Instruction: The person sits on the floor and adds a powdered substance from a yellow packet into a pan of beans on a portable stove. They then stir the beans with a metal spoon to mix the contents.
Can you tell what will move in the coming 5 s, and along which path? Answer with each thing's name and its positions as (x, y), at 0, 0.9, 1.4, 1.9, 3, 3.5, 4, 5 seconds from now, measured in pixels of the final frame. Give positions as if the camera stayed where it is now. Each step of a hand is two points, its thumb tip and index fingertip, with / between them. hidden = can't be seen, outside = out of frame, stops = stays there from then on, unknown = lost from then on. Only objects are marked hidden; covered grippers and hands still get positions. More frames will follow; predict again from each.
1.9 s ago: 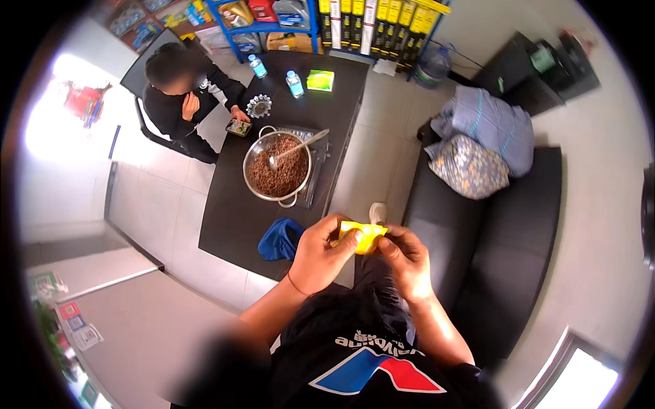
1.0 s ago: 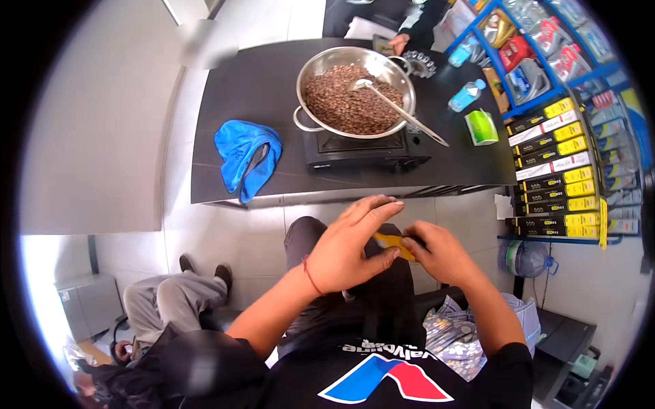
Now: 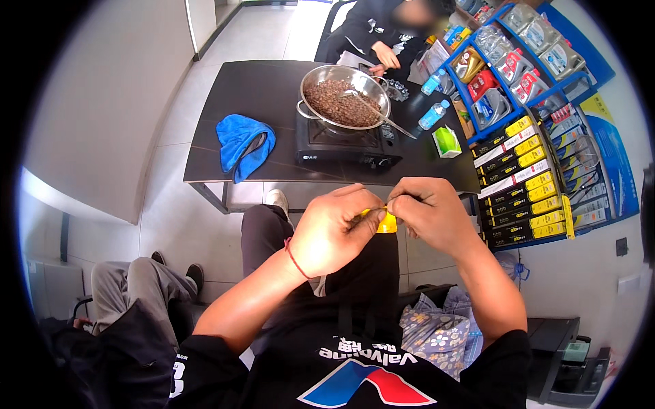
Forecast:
yellow seasoning packet: (383, 221) (384, 214) (400, 210) (416, 218) (483, 256) (427, 225) (358, 195) (391, 202)
small yellow packet corner: hidden hidden hidden (463, 159) (471, 213) (434, 182) (412, 167) (412, 167)
left hand: (378, 218)/(378, 215) (384, 194)/(386, 196) (413, 198)/(410, 191) (424, 200)/(419, 194) (462, 258)/(472, 243) (413, 237)/(425, 223) (352, 206)/(357, 189) (303, 149)/(347, 137)
right hand: (395, 203)/(393, 213) (402, 185)/(397, 189) (417, 183)/(417, 179) (470, 160)/(461, 156) (471, 212)/(466, 203) (421, 193)/(418, 192) (417, 179)/(421, 174) (398, 206)/(389, 193)

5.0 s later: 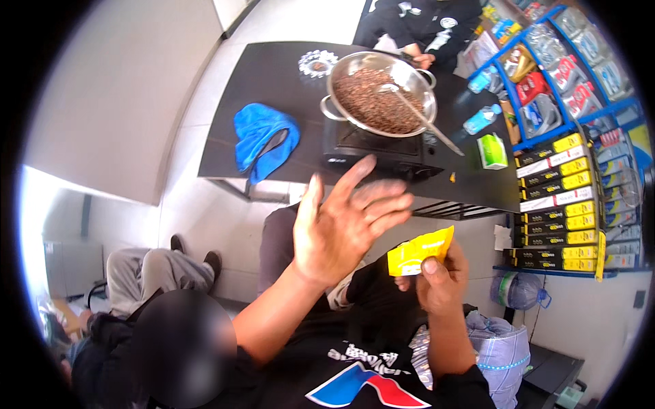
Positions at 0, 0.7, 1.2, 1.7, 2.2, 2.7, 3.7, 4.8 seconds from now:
yellow seasoning packet: (421, 253) (380, 232) (421, 220) (455, 235) (432, 235) (430, 228) (510, 206) (391, 87)
left hand: (315, 180)/(376, 161) (310, 173)/(372, 150) (293, 168)/(363, 139) (221, 199)/(325, 127) (308, 210)/(369, 177) (399, 244)/(398, 208) (456, 139)/(461, 152) (396, 244)/(393, 236)
right hand: (429, 261)/(421, 238) (379, 243)/(387, 226) (435, 212)/(424, 204) (474, 231)/(456, 220) (425, 252)/(424, 223) (428, 241)/(423, 218) (513, 212)/(505, 199) (393, 91)/(403, 91)

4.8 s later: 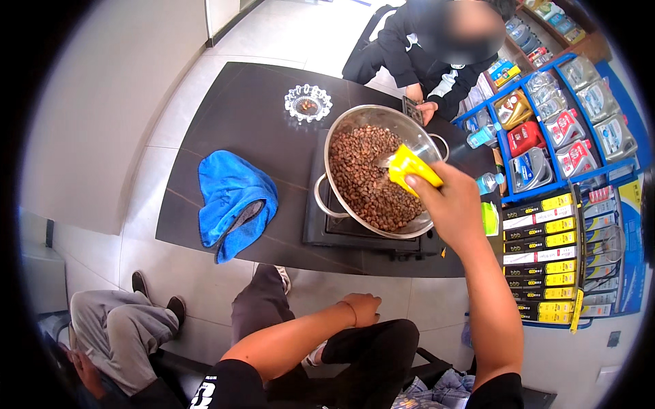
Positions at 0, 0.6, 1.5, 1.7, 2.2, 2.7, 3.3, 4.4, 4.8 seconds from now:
yellow seasoning packet: (411, 169) (404, 157) (492, 172) (502, 175) (494, 169) (413, 183) (445, 185) (420, 149) (414, 153)
long metal spoon: (387, 162) (387, 162) (387, 162) (387, 162) (424, 211) (358, 236) (385, 216) (368, 190) (366, 189)
left hand: (378, 318)/(374, 307) (379, 318)/(377, 306) (391, 321)/(391, 306) (434, 297)/(428, 286) (457, 251)/(458, 261) (380, 325)/(380, 328) (402, 286)/(400, 294) (381, 270)/(384, 278) (380, 272)/(383, 279)
right hand: (415, 177)/(424, 174) (405, 164)/(414, 165) (490, 174)/(488, 182) (506, 174)/(498, 178) (492, 173)/(486, 175) (421, 188)/(428, 184) (448, 195)/(455, 192) (422, 155)/(430, 155) (413, 164)/(425, 166)

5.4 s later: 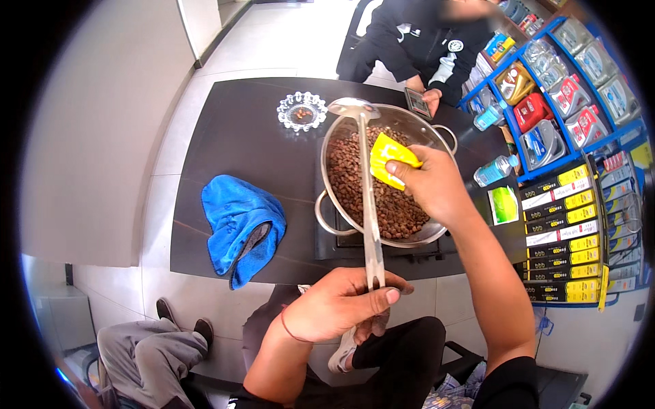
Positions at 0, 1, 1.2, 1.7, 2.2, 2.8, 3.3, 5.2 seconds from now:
yellow seasoning packet: (392, 161) (424, 170) (445, 171) (428, 138) (410, 135) (396, 148) (422, 183) (493, 221)
long metal spoon: (368, 194) (375, 198) (377, 200) (374, 196) (365, 195) (365, 199) (395, 206) (405, 206)
left hand: (397, 291)/(405, 293) (403, 295)/(410, 297) (401, 297)/(411, 297) (400, 297)/(408, 297) (392, 296)/(401, 299) (394, 298)/(404, 298) (414, 313)/(423, 311) (424, 296)/(423, 296)
right hand: (391, 163)/(398, 164) (434, 169)/(441, 164) (448, 176)/(456, 174) (433, 148)/(438, 135) (416, 143)/(420, 131) (400, 155)/(404, 143) (422, 191)/(424, 184) (493, 223)/(497, 227)

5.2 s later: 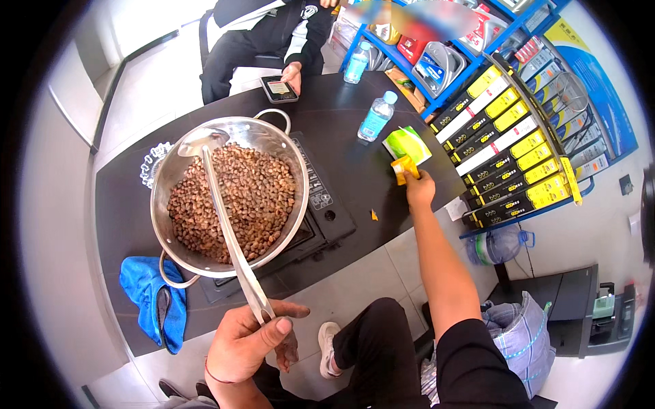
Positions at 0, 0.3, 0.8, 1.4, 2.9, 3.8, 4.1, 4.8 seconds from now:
long metal spoon: (228, 230) (241, 237) (273, 180) (241, 236) (290, 215) (235, 244) (232, 216) (249, 172)
left hand: (285, 319)/(301, 312) (297, 319)/(312, 314) (356, 331)/(329, 293) (177, 272)/(194, 274) (180, 271)/(197, 279) stops
right hand: (405, 171)/(413, 172) (407, 191)/(410, 188) (305, 210)/(316, 205) (294, 279)/(294, 251) (323, 233)/(340, 247) (286, 284)/(278, 252) (278, 249)/(272, 222) (288, 203)/(282, 182)

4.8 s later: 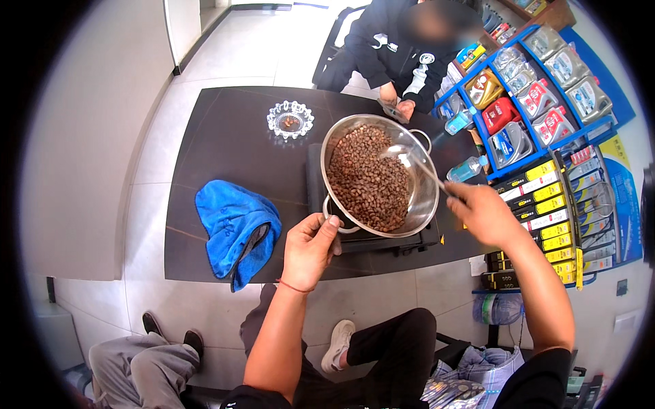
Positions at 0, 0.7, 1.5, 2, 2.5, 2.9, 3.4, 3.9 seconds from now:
long metal spoon: (426, 171) (414, 219) (433, 176) (425, 196) (394, 175) (401, 193) (410, 215) (403, 146)
right hand: (449, 203)/(442, 188) (453, 249)/(443, 225) (460, 207)/(455, 190) (458, 236)/(454, 223) (421, 207)/(419, 193) (439, 226)/(432, 209) (446, 244)/(439, 226) (442, 167)/(432, 151)

